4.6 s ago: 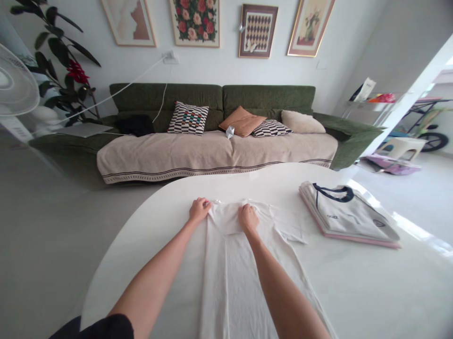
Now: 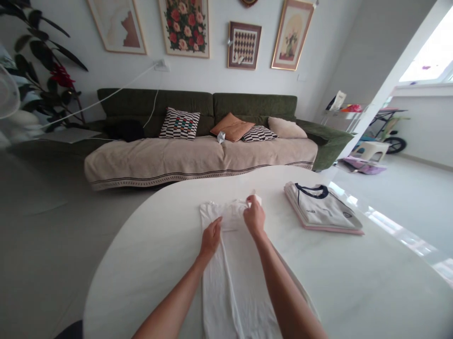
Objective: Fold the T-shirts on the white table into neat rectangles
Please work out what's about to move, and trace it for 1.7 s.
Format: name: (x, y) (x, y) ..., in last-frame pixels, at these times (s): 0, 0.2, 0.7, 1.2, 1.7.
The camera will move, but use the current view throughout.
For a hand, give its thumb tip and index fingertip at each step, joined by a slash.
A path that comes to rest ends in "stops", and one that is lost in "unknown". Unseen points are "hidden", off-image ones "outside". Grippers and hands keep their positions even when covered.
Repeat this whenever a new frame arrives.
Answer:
white T-shirt: (239, 264) (229, 266) (229, 264) (233, 269) (233, 268)
left hand: (219, 224)/(222, 217) (216, 224)/(218, 216) (218, 211)/(219, 208) (221, 220)/(220, 212) (221, 222)/(220, 213)
right hand: (251, 212)/(248, 203) (227, 221)/(223, 214) (224, 225)/(222, 221) (274, 295)/(266, 293) (288, 323)/(274, 307)

